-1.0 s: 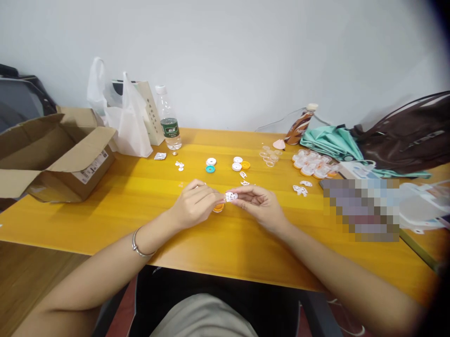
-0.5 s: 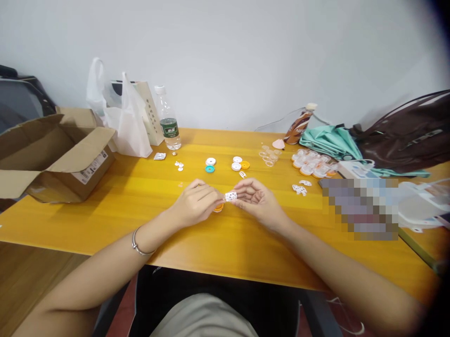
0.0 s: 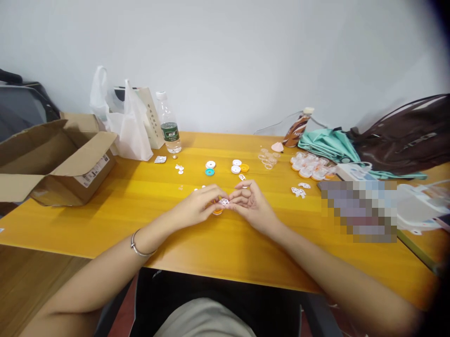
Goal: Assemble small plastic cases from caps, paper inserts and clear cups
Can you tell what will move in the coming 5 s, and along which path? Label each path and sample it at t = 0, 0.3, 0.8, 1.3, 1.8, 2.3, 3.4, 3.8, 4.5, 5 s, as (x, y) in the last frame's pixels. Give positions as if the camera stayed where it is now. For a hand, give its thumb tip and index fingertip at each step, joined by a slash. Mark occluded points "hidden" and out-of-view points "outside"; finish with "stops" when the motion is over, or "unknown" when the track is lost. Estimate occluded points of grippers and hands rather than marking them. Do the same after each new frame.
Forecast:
white patterned paper insert: (224, 201) (217, 198) (218, 202) (218, 202) (223, 194) (240, 187) (233, 187) (231, 191) (230, 192) (228, 196)
orange round cap: (217, 211) (217, 208) (218, 207) (219, 207) (225, 201) (240, 194) (237, 196) (235, 199) (233, 201) (229, 206)
clear plastic cup: hidden hidden hidden hidden hidden hidden (232, 185) (230, 189) (229, 190) (229, 195)
left hand: (221, 204)/(229, 202) (218, 201)/(224, 196) (219, 204)/(219, 204) (221, 205)/(222, 203) (222, 195)/(224, 191) (255, 158)/(257, 152) (231, 190)/(233, 176) (229, 194)/(233, 180) (228, 195)/(233, 183) (226, 193)/(235, 187)
right hand: (228, 203)/(238, 189) (218, 215)/(221, 199) (216, 214)/(217, 204) (217, 213)/(218, 204) (223, 206)/(222, 196) (239, 199)/(234, 189) (234, 201)/(231, 191) (231, 204)/(229, 194) (231, 204)/(228, 198) (229, 206)/(226, 202)

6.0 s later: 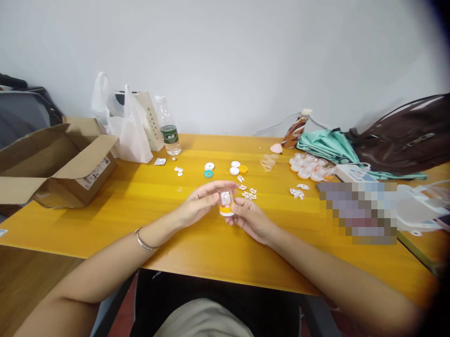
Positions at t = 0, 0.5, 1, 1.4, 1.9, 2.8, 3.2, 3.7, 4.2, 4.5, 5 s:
orange round cap: (226, 210) (226, 207) (226, 208) (226, 208) (226, 205) (226, 206) (227, 208) (228, 205) stops
left hand: (221, 197)/(232, 186) (223, 198)/(226, 182) (221, 196)/(227, 182) (221, 195)/(228, 179) (223, 196)/(225, 186) (224, 196)/(225, 178) (228, 201)/(225, 189) (226, 208)/(235, 192) (227, 207)/(234, 196) stops

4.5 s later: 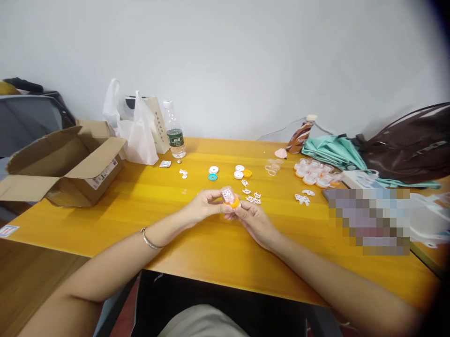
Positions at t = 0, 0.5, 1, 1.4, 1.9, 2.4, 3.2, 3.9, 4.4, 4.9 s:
white patterned paper insert: (228, 195) (229, 196) (230, 203) (270, 173) hidden hidden hidden hidden hidden hidden
orange round cap: (234, 203) (234, 206) (232, 210) (261, 177) (292, 178) hidden hidden (292, 178) stops
clear plastic cup: (228, 194) (228, 194) (230, 202) (271, 172) (300, 175) hidden hidden (297, 172) stops
left hand: (233, 209)/(238, 199) (233, 210)/(241, 200) (237, 221)/(242, 197) (233, 208)/(236, 194) (232, 239)/(240, 215) (231, 239)/(240, 217) unknown
right hand: (235, 209)/(228, 210) (239, 204)/(230, 212) (233, 210)/(229, 204) (264, 176)/(268, 175) (292, 178)/(299, 173) (274, 177)/(279, 179) (273, 174)/(274, 172) (270, 181)/(266, 178) (266, 187)/(259, 182) (266, 187)/(259, 182)

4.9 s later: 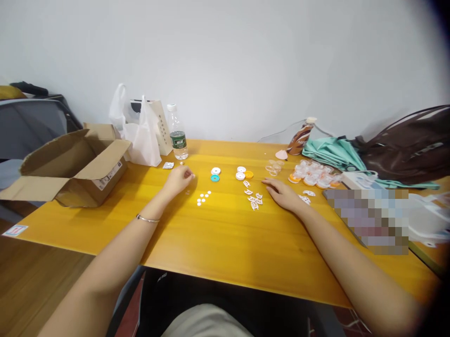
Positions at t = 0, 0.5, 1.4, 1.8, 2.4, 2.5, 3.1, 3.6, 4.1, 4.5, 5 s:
teal round cap: (215, 178) (215, 178) (228, 205) (228, 209) stops
small white plastic gear: (192, 175) (226, 211) (226, 211) hidden hidden hidden hidden hidden hidden hidden hidden
left hand: (195, 177)/(194, 178) (223, 195)/(221, 195) (221, 207)/(224, 209) (223, 212)/(225, 210) (187, 187)/(188, 189) (186, 188)/(187, 189) (187, 192)/(187, 194) (196, 193)/(196, 194) (225, 207)/(225, 209) (225, 208)/(226, 211) (223, 212)/(227, 207)
right hand: (267, 188)/(260, 183) (267, 188)/(260, 183) (267, 188)/(260, 182) (267, 188)/(260, 182) (267, 188)/(260, 182) (267, 188)/(260, 182) (267, 185)/(262, 180) (227, 213)/(226, 203) (226, 215)/(224, 209) stops

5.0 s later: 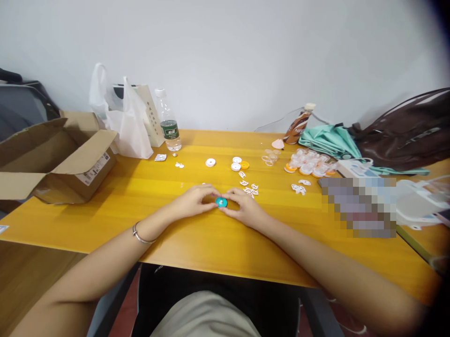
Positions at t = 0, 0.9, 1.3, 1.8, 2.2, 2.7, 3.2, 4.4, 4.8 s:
left hand: (218, 204)/(222, 199) (216, 203)/(222, 201) (216, 205)/(223, 204) (215, 203)/(222, 203) (215, 203)/(221, 203) (215, 205)/(220, 204) (216, 207)/(219, 207) (182, 177)/(184, 180) (192, 190)/(193, 189)

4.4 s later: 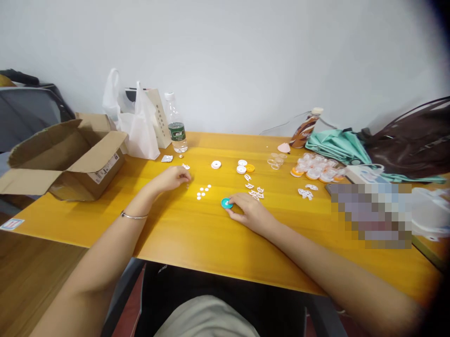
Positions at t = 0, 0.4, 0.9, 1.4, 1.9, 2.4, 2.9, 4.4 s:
teal round cap: (227, 203) (227, 203) (227, 205) (228, 206) (226, 213) stops
small white disc: (199, 194) (199, 194) (200, 194) (201, 194) (222, 211) stops
left hand: (188, 179)/(190, 182) (198, 192)/(198, 191) (200, 194)/(202, 194) (205, 196)/(206, 198) (221, 212)/(219, 213) (216, 209)/(221, 214) (203, 199)/(200, 193) (226, 218)/(226, 206)
right hand: (229, 209)/(228, 207) (228, 209)/(228, 197) (227, 210)/(227, 201) (228, 211)/(225, 203) (227, 219)/(223, 210) (226, 220)/(223, 210) (226, 224)/(223, 205) (235, 210)/(231, 212)

